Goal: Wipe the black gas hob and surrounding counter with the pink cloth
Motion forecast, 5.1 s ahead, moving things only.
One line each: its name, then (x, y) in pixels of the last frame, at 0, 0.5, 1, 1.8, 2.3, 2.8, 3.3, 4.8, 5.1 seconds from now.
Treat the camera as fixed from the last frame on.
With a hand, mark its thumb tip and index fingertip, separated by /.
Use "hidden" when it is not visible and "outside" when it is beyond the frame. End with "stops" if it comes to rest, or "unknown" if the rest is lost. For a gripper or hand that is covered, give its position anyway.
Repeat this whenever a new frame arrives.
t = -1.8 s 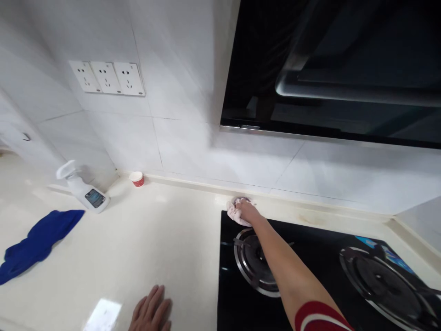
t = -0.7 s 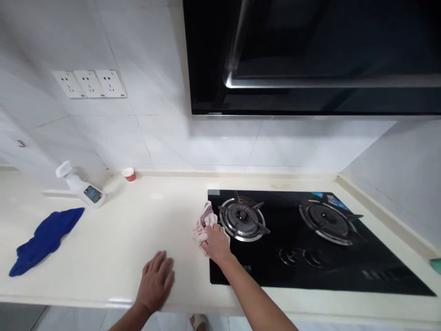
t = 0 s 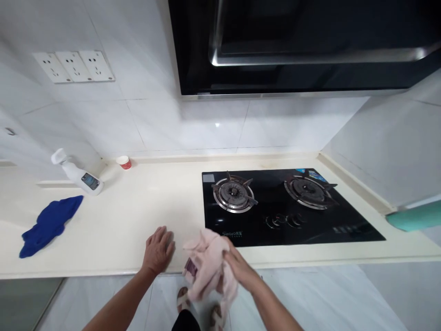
pink cloth: (209, 265) (215, 237) (175, 243) (183, 240) (188, 200) (194, 254) (207, 207) (178, 215) (112, 226)
left hand: (171, 243)/(171, 234) (171, 243)/(172, 234) (165, 247)/(166, 231) (187, 257)/(192, 246) (200, 204)/(198, 192) (195, 269)/(202, 255) (214, 212)/(219, 201) (191, 222)/(194, 210) (120, 223)/(119, 214)
right hand: (221, 250)/(215, 241) (211, 246)/(222, 229) (161, 266)/(164, 245) (235, 234)/(242, 228) (234, 233)/(241, 226) (235, 233)/(241, 227) (235, 233)/(240, 226) (235, 235)/(241, 228) (234, 237)/(241, 231)

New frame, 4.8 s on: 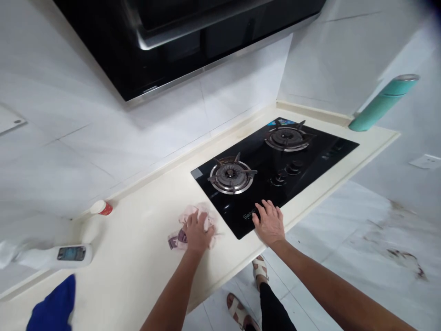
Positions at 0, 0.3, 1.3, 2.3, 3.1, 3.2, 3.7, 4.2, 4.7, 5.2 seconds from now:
pink cloth: (193, 229) (129, 288) (190, 300) (223, 269) (165, 326) (157, 321) (206, 264) (195, 263) (166, 291) (156, 207)
left hand: (209, 228)/(205, 215) (136, 279)/(129, 269) (204, 312)/(206, 295) (246, 288)/(236, 259) outside/(158, 314) (151, 323)/(140, 306) (190, 272)/(178, 261) (136, 308)/(134, 300) (141, 313)/(133, 297) (145, 310)/(136, 297)
right hand: (256, 213)/(256, 204) (256, 215)/(258, 206) (257, 217)/(259, 207) (257, 217)/(260, 207) (256, 216)/(258, 207) (256, 216)/(258, 207) (257, 217)/(258, 208) (193, 291)/(189, 270) (163, 328)/(151, 314) (152, 213)/(152, 204)

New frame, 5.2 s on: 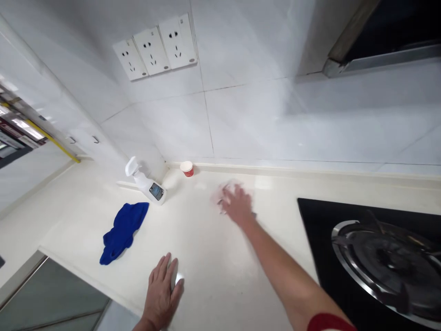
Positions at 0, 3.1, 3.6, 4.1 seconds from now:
pink cloth: (231, 198) outside outside outside
right hand: (225, 201)/(228, 191) outside outside outside

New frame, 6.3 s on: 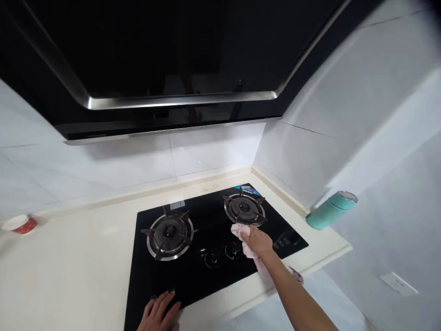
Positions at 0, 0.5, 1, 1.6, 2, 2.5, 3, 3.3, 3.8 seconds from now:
pink cloth: (254, 248) (236, 237) (212, 245) (232, 240) (232, 272) (253, 269) (247, 270) (200, 282) (196, 265)
right hand: (244, 232)/(249, 230) (209, 241)/(213, 229) (200, 255)/(197, 243) (229, 261)/(222, 257) (237, 305)/(227, 296) (259, 255)/(262, 249) (231, 284)/(231, 276) (186, 307)/(188, 297) (198, 276)/(188, 260)

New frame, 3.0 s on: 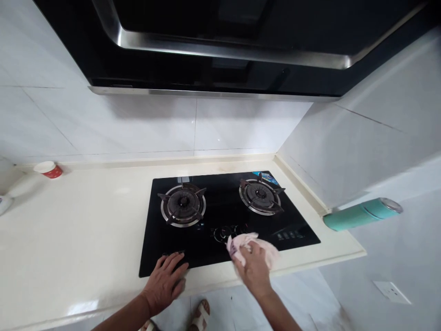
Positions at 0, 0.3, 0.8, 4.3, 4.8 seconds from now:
pink cloth: (252, 249) (206, 249) (205, 234) (290, 314) (280, 242)
right hand: (234, 257)/(235, 250) (191, 266)/(194, 258) (205, 244)/(197, 228) (304, 315)/(298, 301) (270, 252)/(274, 242)

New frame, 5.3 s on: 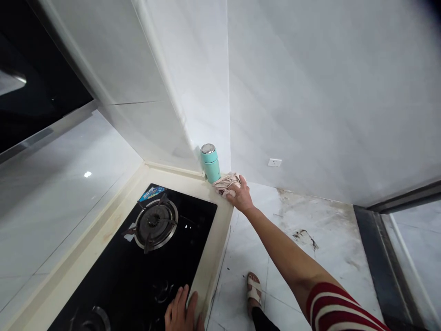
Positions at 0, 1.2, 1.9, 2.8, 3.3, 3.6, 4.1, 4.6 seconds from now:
pink cloth: (228, 184) (188, 308) (209, 245) (189, 316) (214, 255) (252, 282) (239, 213) (204, 300)
left hand: (195, 311)/(196, 293) (173, 325)/(162, 295) (227, 249)/(223, 231) outside/(194, 322) (226, 269)/(218, 258) (249, 267)/(240, 256) (197, 252)/(191, 240) (191, 254)/(189, 242)
right hand: (228, 194)/(228, 190) outside/(212, 297) unknown

